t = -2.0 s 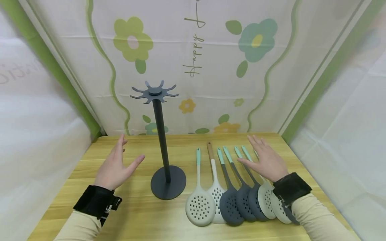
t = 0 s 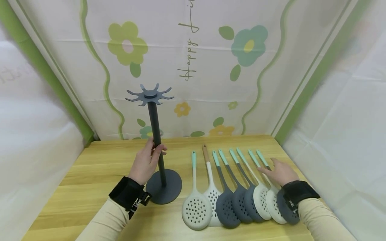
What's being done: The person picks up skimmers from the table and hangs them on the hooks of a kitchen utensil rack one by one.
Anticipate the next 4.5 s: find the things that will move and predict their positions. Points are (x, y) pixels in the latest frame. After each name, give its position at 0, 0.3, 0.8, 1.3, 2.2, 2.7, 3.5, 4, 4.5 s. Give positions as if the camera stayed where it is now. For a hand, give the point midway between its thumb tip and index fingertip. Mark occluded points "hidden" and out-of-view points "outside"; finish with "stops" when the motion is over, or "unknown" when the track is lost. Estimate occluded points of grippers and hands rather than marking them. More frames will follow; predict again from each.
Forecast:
dark gray skimmer with mint handle: (276, 181) (276, 181) (272, 177) (273, 177) (275, 175) (275, 171) (268, 166) (263, 161) (258, 156)
right hand: (267, 165) (273, 170) (278, 175) (277, 180) (280, 179) (278, 173) (273, 168) (268, 164) (263, 159)

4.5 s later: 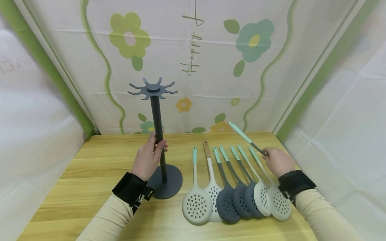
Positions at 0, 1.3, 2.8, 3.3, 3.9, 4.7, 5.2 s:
dark gray skimmer with mint handle: (264, 154) (248, 145) (213, 141) (205, 136) (202, 136) (200, 138) (198, 139)
right hand: (264, 157) (247, 146) (212, 145) (204, 143) (202, 142) (200, 144) (198, 146)

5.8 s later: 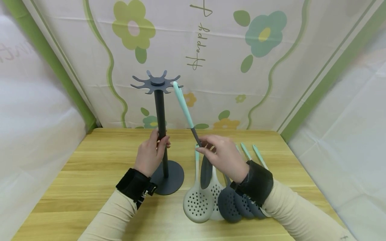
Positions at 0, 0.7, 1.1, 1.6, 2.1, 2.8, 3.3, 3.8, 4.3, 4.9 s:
dark gray skimmer with mint handle: (197, 138) (188, 139) (186, 138) (184, 136) (182, 136) (178, 136) stops
right hand: (197, 147) (186, 149) (185, 149) (183, 147) (180, 148) (177, 150) (176, 151) (175, 150) (175, 148) (181, 148)

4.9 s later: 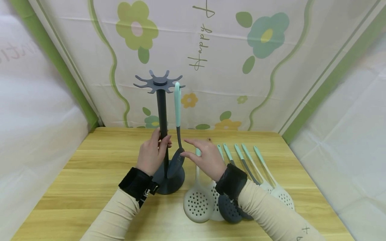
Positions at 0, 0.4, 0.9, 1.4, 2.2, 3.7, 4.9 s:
right hand: (182, 148) (187, 148) (197, 148) (204, 149) (220, 149) (252, 152) (269, 166)

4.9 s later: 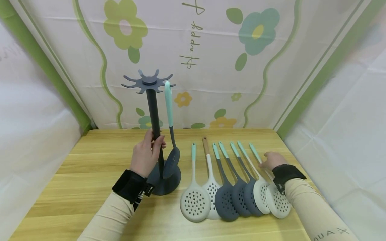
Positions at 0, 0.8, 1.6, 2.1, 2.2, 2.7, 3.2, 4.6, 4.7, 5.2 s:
white skimmer with mint handle: (267, 173) (267, 173) (267, 173) (267, 173) (267, 173) (268, 172) (269, 167) (261, 161) (260, 161) (256, 160)
right hand: (265, 162) (266, 168) (266, 174) (266, 175) (266, 175) (268, 173) (269, 170) (259, 160) (257, 160) (252, 159)

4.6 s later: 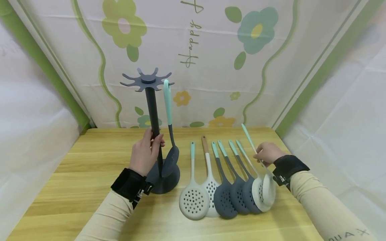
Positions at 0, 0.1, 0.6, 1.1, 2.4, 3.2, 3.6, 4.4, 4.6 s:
white skimmer with mint handle: (259, 159) (258, 159) (254, 159) (247, 158) (233, 158) (226, 158) (224, 154) (215, 147) (213, 144)
right hand: (257, 159) (256, 159) (251, 157) (244, 156) (229, 159) (223, 159) (221, 157) (213, 151) (211, 150)

